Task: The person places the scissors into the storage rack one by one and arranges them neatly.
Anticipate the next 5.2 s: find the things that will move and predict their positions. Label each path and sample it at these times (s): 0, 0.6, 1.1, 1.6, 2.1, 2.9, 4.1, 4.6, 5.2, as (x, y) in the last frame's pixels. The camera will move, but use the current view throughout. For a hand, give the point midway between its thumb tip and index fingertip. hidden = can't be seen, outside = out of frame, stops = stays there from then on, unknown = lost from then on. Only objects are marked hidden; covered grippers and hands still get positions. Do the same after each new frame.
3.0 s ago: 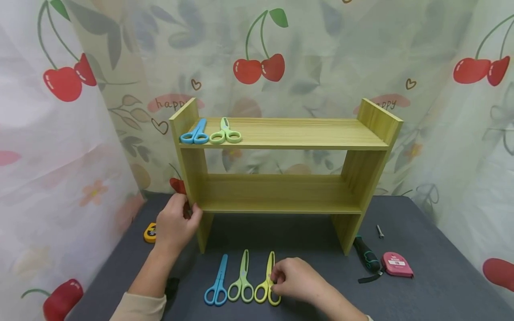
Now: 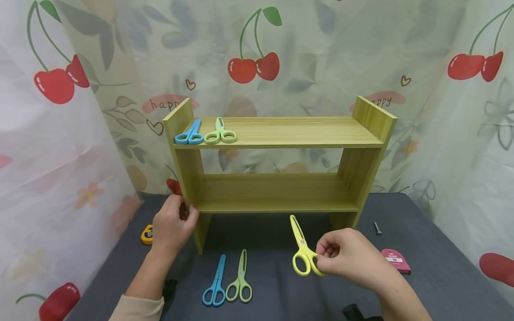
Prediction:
yellow scissors: (303, 248) (323, 239) (340, 234) (355, 226) (356, 203) (341, 153) (285, 99) (265, 105) (255, 118)
right hand: (319, 259) (338, 253) (353, 251) (366, 241) (366, 221) (355, 173) (303, 118) (280, 119) (276, 125)

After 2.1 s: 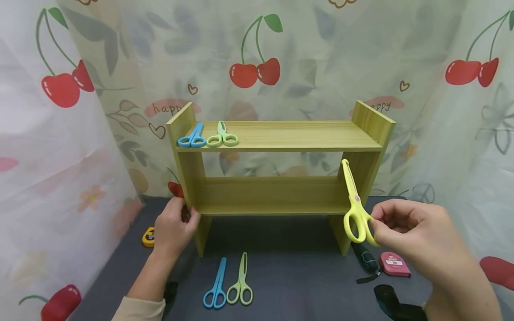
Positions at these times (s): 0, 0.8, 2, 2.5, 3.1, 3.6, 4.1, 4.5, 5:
yellow scissors: (356, 205) (341, 156) (286, 103) (266, 109) (257, 121) (253, 132) stops
right hand: (366, 223) (354, 175) (303, 122) (281, 122) (277, 128) (271, 135) (273, 135) (275, 138) (278, 143)

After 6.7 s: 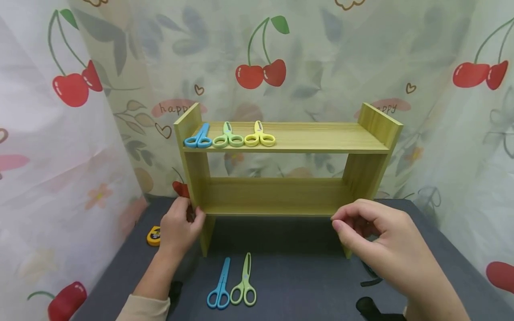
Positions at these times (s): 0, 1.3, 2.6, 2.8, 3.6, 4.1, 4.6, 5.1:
right hand: (331, 224) (292, 247) (256, 267) (253, 271) (255, 284) (255, 286) stops

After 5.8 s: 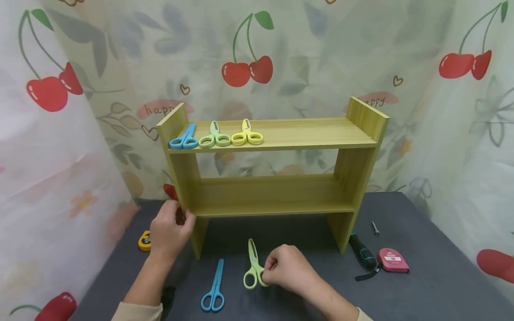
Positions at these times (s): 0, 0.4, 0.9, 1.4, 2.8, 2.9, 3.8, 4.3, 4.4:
light green scissors: (255, 265) (265, 255) (287, 245) (306, 234) (327, 162) (323, 155) (280, 116) (279, 123) (277, 126)
right hand: (269, 273) (280, 262) (304, 254) (322, 246) (342, 178) (339, 170) (297, 128) (293, 133) (296, 135)

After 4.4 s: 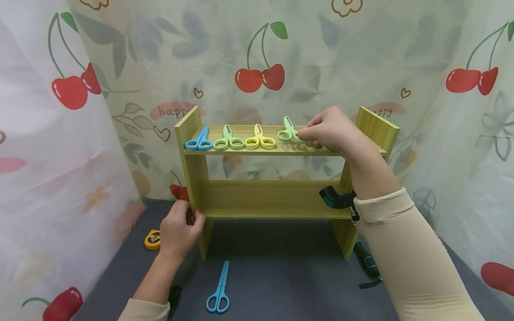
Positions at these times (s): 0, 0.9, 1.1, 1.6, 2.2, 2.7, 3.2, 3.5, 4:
right hand: (307, 141) (301, 139) (308, 144) (313, 137) (328, 164) (331, 195) (325, 222) (314, 229) (270, 243)

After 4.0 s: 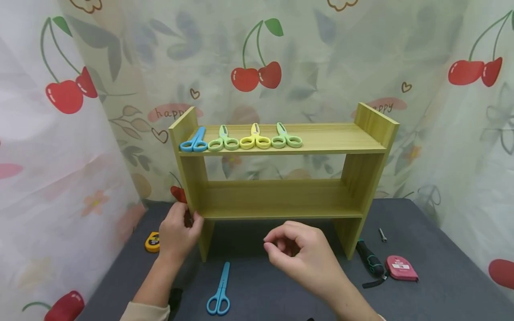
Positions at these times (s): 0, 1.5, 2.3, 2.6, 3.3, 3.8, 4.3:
blue scissors: (222, 290) (222, 290) (222, 290) (223, 291) (234, 275) (240, 269) (251, 261)
right hand: (266, 245) (223, 293) (231, 296) (233, 300) (244, 284) (253, 277) (265, 271)

